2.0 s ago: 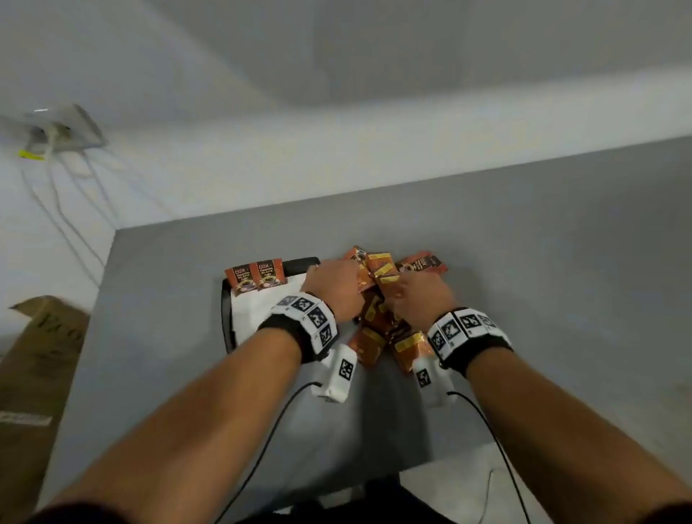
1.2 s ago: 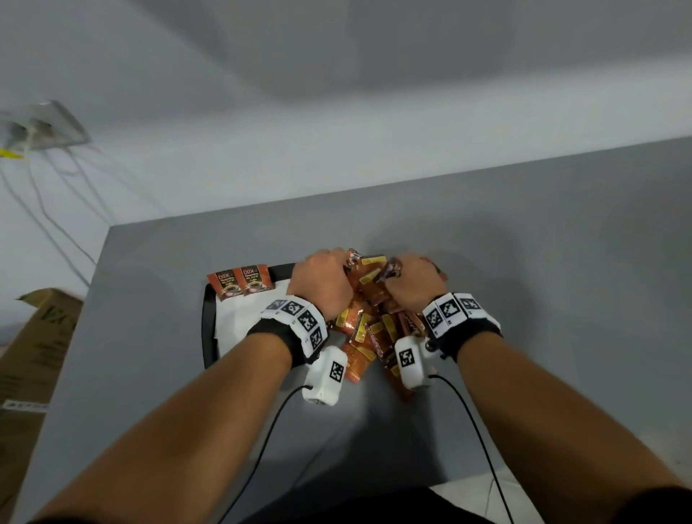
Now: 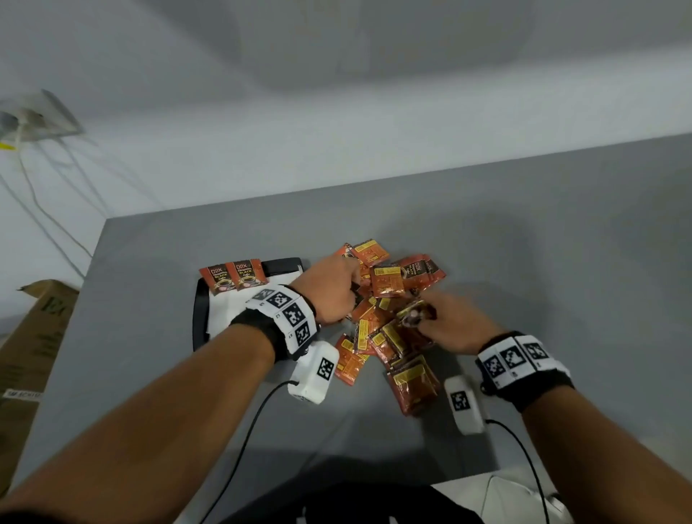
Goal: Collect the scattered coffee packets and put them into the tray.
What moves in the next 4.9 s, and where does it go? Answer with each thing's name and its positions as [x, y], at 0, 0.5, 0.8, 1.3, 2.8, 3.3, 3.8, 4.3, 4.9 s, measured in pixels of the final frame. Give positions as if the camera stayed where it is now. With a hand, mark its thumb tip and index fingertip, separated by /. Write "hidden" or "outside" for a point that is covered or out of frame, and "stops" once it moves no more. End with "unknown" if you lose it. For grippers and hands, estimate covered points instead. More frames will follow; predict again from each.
handful of brown and orange coffee packets: [415, 313] [425, 303] [426, 298] [425, 320] [382, 344] [363, 295] [241, 334] [261, 339] [261, 349]
handful of orange coffee packets: hidden [379, 357] [383, 355] [369, 331] [236, 330] [251, 339] [227, 350] hidden hidden
left hand: [343, 291]/[355, 287] [369, 335]/[374, 322] [369, 336]/[377, 319] [361, 313]/[362, 312] [215, 323]/[226, 312] [230, 349]/[239, 332] [244, 364]/[227, 308] [240, 349]/[249, 341] [244, 362]/[249, 341]
right hand: [418, 320]/[412, 317] [414, 322]/[427, 302] [416, 321]/[431, 293] [416, 343]/[423, 329] [380, 359]/[377, 324] [358, 312]/[351, 292] [250, 345]/[240, 325] [276, 321]/[271, 326] [272, 332]/[271, 323]

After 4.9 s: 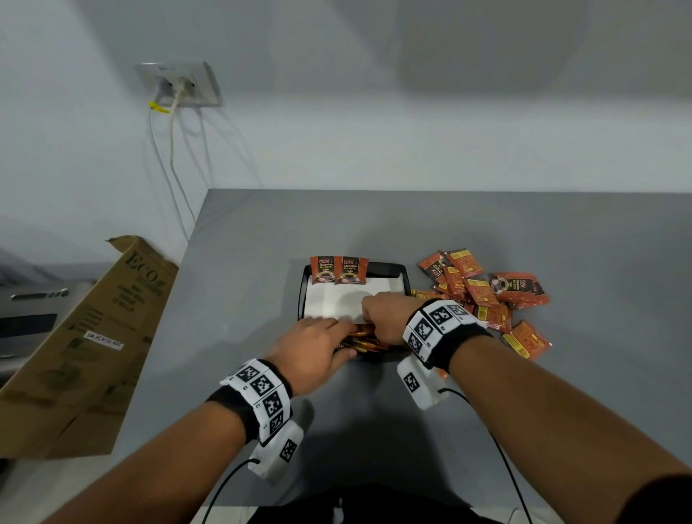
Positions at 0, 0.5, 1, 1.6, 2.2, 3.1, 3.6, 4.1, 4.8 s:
handful of brown and orange coffee packets: [364, 339] [364, 337] [348, 338] [352, 341] [343, 343] [362, 329] [351, 329] [349, 336] [381, 350]
left hand: [355, 349]/[355, 330] [355, 348]/[354, 327] [350, 355]/[342, 322] [341, 342]/[343, 325] [324, 349]/[338, 326] [331, 351]/[345, 324] [336, 341]/[342, 327] [339, 351]/[341, 326] [366, 341]/[361, 314]
right hand: [375, 325]/[371, 316] [381, 321]/[366, 313] [351, 342]/[352, 325] [352, 353]/[350, 312] [348, 363]/[349, 310] [367, 342]/[369, 305] [361, 340]/[358, 307] [362, 344]/[354, 326] [431, 308]/[437, 299]

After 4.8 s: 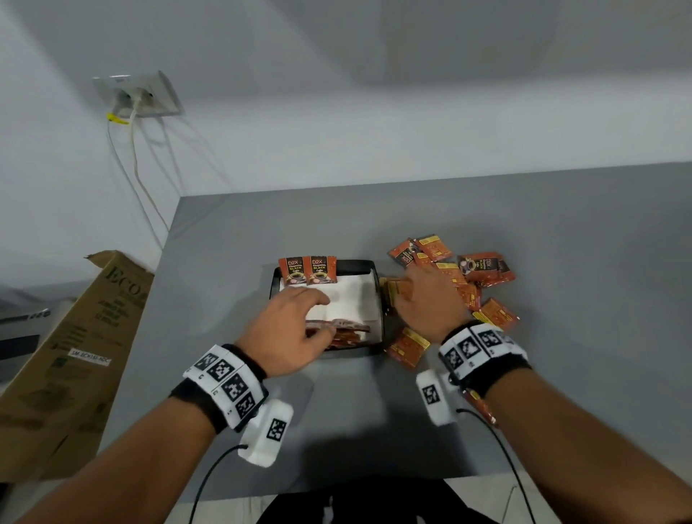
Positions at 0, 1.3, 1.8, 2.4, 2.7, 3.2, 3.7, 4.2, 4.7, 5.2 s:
handful of brown and orange coffee packets: hidden [435, 274] [456, 292] [478, 261] [475, 255] [477, 260] [488, 308] [484, 289] [337, 304] [333, 328]
handful of orange coffee packets: hidden [431, 340] [435, 319] [440, 295] [431, 294] [446, 292] [444, 296] [437, 273] [312, 311] [310, 329]
left hand: [332, 327]/[328, 303] [422, 334]/[422, 321] [430, 350]/[419, 312] [425, 300]/[420, 299] [413, 326]/[405, 298] [432, 294]/[431, 297] [446, 304]/[432, 288] [428, 277]/[430, 259] [302, 318]/[316, 306] [324, 362]/[319, 307]
right hand: [397, 292]/[403, 283] [437, 278]/[453, 259] [453, 304]/[460, 280] [468, 273]/[480, 269] [472, 261]/[486, 244] [479, 267]/[484, 250] [481, 325]/[495, 302] [486, 296]/[477, 293] [352, 306]/[335, 293] [322, 359]/[332, 303]

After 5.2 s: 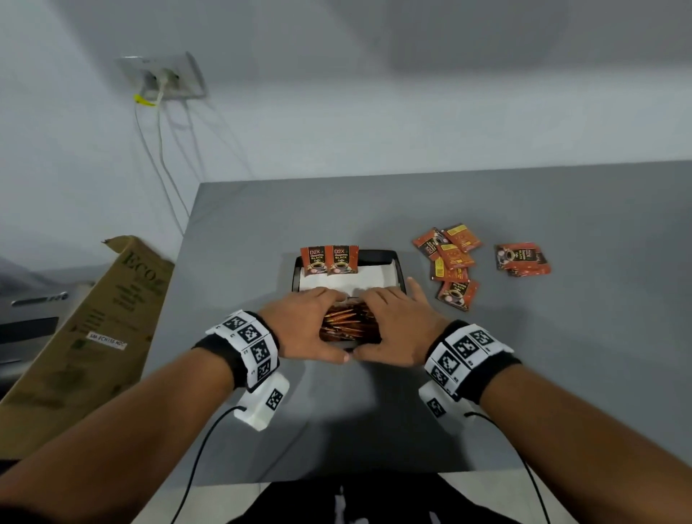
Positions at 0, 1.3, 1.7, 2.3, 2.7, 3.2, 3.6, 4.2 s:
stack of red-brown coffee packets: [522, 259] [522, 259] [522, 259] [516, 258] [498, 256] [509, 251] [516, 260] [518, 258]
handful of orange coffee packets: [440, 247] [440, 247] [465, 251] [431, 252] [426, 254] [447, 280] [462, 289] [477, 364]
left hand: [353, 352]/[345, 297] [372, 319]/[357, 279] [474, 262]/[466, 257] [458, 285]/[458, 269] [461, 278]/[458, 258] [457, 281]/[442, 252] [468, 295]/[466, 284] [478, 376]/[495, 327]
right hand: [350, 349]/[358, 294] [418, 272]/[429, 264] [456, 298]/[470, 283] [526, 258]/[527, 251] [505, 256]/[509, 243] [510, 260]/[522, 246] [518, 278]/[520, 247] [526, 274]/[531, 251]

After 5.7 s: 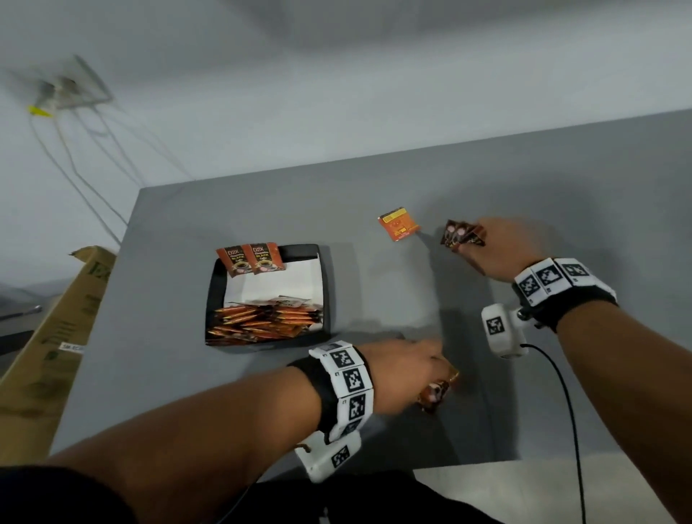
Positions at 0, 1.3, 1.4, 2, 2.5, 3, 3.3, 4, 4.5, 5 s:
orange coffee packet with yellow stripe: [399, 224] [399, 224] [399, 224] [399, 224] [399, 224] [404, 248] [407, 264] [415, 310] hidden hidden
stack of orange coffee packets: [441, 384] [441, 384] [441, 384] [441, 384] [441, 384] [441, 384] [441, 384] [424, 359] [451, 360] [442, 366]
stack of red-brown coffee packets: [462, 234] [242, 302] [241, 299] hidden hidden hidden hidden hidden hidden hidden
red-brown coffee packet with cup picture: hidden [452, 241] [452, 241] [452, 241] [471, 247] [488, 253] [489, 272] [438, 345] [487, 324] [465, 290]
handful of orange coffee packets: [432, 394] [248, 308] [245, 307] hidden hidden hidden hidden hidden hidden hidden
left hand: [417, 389]/[446, 371] [255, 334]/[266, 286] [257, 335]/[266, 283] [260, 327]/[262, 278] [349, 240]/[347, 222] [421, 239]/[420, 222] [409, 243]/[412, 235] [408, 308]/[412, 308] [436, 339]/[444, 326] [428, 359]/[437, 335]
right hand: [461, 248]/[472, 249] [257, 318]/[274, 279] [254, 316]/[276, 284] [260, 314]/[281, 279] [445, 227]/[457, 221] [480, 270]/[493, 254] [469, 293]/[486, 273] [412, 361]/[429, 328] [466, 346]/[486, 300] [468, 290]/[473, 276]

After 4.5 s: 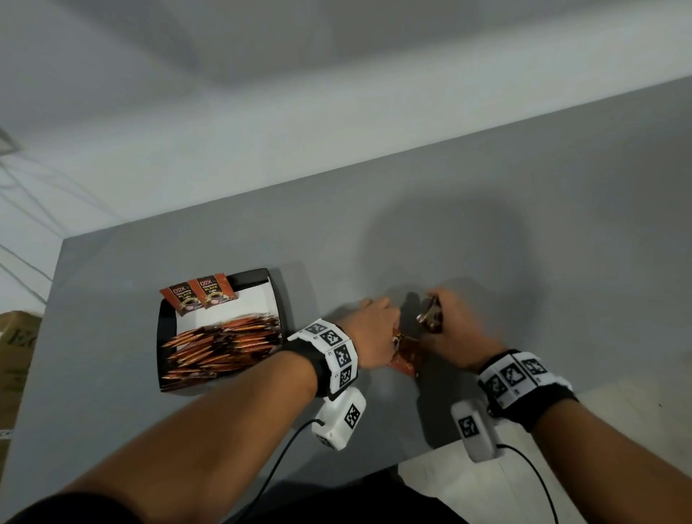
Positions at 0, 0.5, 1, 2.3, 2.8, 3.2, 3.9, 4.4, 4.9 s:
stack of orange coffee packets: [407, 354] [401, 362] [198, 289] hidden hidden hidden hidden hidden hidden
red-brown coffee packet with cup picture: [431, 314] [406, 287] [258, 283] hidden hidden hidden hidden hidden hidden
left hand: [390, 337]/[395, 324] [387, 358]/[392, 334] [192, 295]/[196, 288] [160, 299]/[175, 288] [161, 323]/[186, 323] [199, 396]/[207, 310] [219, 383]/[213, 320] [197, 343]/[194, 307] [194, 338]/[200, 324]
right hand: [418, 338]/[429, 294] [410, 287]/[413, 273] [283, 284]/[270, 286] [210, 292]/[214, 290] [223, 318]/[233, 318] [231, 387]/[219, 317] [211, 382]/[214, 324] [222, 323]/[222, 298] [225, 322]/[220, 310]

